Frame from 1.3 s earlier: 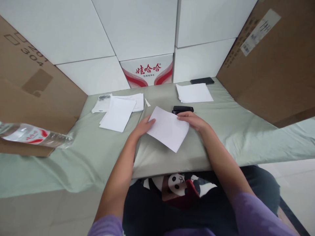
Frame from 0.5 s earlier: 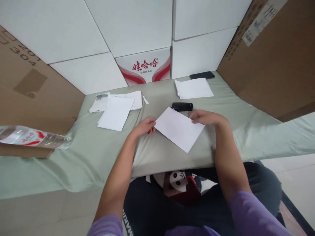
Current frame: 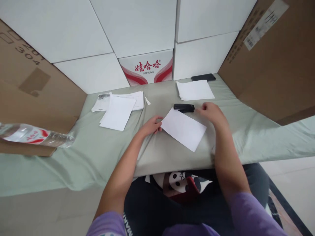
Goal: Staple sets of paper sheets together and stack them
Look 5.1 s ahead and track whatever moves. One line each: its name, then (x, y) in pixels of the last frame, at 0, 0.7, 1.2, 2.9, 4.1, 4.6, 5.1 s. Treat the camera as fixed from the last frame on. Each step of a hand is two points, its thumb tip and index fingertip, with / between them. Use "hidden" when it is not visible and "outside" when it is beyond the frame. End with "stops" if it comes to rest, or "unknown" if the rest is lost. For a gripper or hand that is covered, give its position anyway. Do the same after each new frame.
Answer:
left hand: (162, 123)/(163, 119) (162, 123)/(164, 120) (162, 123)/(165, 121) (182, 98)/(182, 96) (156, 113)/(157, 110) (157, 113)/(158, 110) (157, 114)/(158, 113)
right hand: (196, 110)/(200, 111) (172, 102)/(173, 104) stops

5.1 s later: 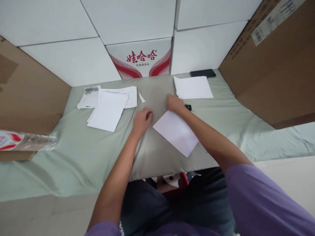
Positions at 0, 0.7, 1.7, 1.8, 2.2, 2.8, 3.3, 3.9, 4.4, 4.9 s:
blank white paper set: (176, 132) (176, 132) (147, 114) (142, 109) (140, 97) (197, 78) (194, 85) (192, 87) (192, 91) (192, 91)
left hand: (152, 114)/(153, 113) (163, 120)/(161, 119) (127, 107)/(126, 108) (122, 106)/(120, 108) (122, 105)/(120, 107) (140, 107)/(138, 109) (142, 108)/(140, 110) (136, 109)/(135, 110) (123, 112)/(119, 110) (120, 112)/(120, 114)
right hand: (170, 102)/(168, 100) (170, 103)/(167, 103) (163, 91)/(163, 102) (161, 93)/(162, 101) (158, 103)/(157, 103) (211, 84)/(211, 87) (209, 87)/(206, 90) (202, 92)/(215, 84) (211, 81)/(216, 76) (197, 63)/(199, 61)

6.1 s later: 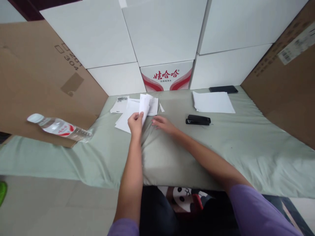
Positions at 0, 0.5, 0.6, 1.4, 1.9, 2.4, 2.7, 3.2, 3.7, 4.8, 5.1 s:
printed paper set: (144, 108) (154, 112) (155, 113) (174, 132) (169, 122) (170, 126) (170, 127) (171, 125) (169, 126) (173, 125) (174, 124)
left hand: (143, 113)/(142, 116) (154, 112)/(151, 118) (156, 113)/(153, 118) (156, 120)/(155, 117) (154, 118)/(153, 115) (157, 118)/(156, 116) (157, 118)/(156, 117) (160, 120)/(159, 117) (156, 123)/(151, 127) (156, 125)/(155, 124) (154, 124)/(154, 124)
right hand: (151, 120)/(150, 119) (164, 109)/(167, 116) (164, 110)/(167, 117) (185, 126)/(176, 119) (184, 118)/(183, 120) (182, 121)/(181, 121) (183, 120)/(181, 120) (183, 120)/(181, 120) (183, 121)/(184, 124) (187, 127)/(190, 131) (191, 124)/(193, 129)

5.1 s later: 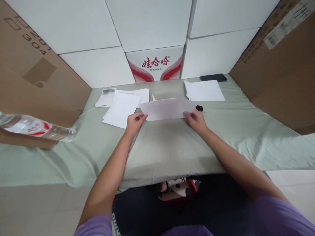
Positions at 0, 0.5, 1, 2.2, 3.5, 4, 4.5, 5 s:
printed paper set: (167, 109) (167, 113) (165, 106) (164, 104) (168, 127) (169, 127) (167, 128) (166, 130)
left hand: (147, 116)/(146, 116) (148, 118)/(147, 120) (146, 115)/(145, 117) (152, 113)/(150, 112) (141, 109)/(147, 112) (148, 117)/(147, 115) (152, 121)/(149, 119) (152, 121)/(148, 120)
right hand: (185, 112)/(187, 118) (184, 114)/(184, 117) (181, 117)/(181, 118) (177, 116)/(175, 114) (181, 125)/(176, 121) (192, 109)/(187, 104) (182, 117)/(181, 115) (183, 121)/(183, 119)

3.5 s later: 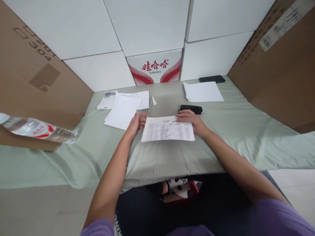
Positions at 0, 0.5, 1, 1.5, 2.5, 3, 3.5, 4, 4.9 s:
left hand: (141, 111)/(147, 114) (149, 118)/(147, 117) (152, 122)/(149, 120) (152, 122)/(149, 121) (152, 122)/(149, 121) (153, 122)/(150, 121) (153, 122)/(150, 120) stops
right hand: (180, 126)/(176, 122) (191, 110)/(186, 105) (182, 118)/(181, 116) (183, 122)/(182, 120) (184, 120)/(188, 120) (184, 120)/(189, 119) (185, 118)/(190, 118) (186, 117)/(191, 117) (197, 100)/(199, 103)

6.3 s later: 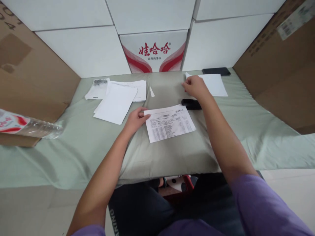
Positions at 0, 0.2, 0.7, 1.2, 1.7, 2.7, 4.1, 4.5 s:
left hand: (151, 115)/(149, 112) (151, 116)/(149, 113) (151, 116)/(150, 113) (151, 117)/(150, 113) (151, 117)/(150, 113) (151, 117)/(149, 113) (160, 111)/(159, 110) (181, 92)/(177, 90)
right hand: (183, 85)/(185, 87) (182, 89)/(183, 91) (182, 89)/(183, 93) (182, 88)/(184, 93) (183, 90)/(184, 92) (180, 88)/(182, 92) stops

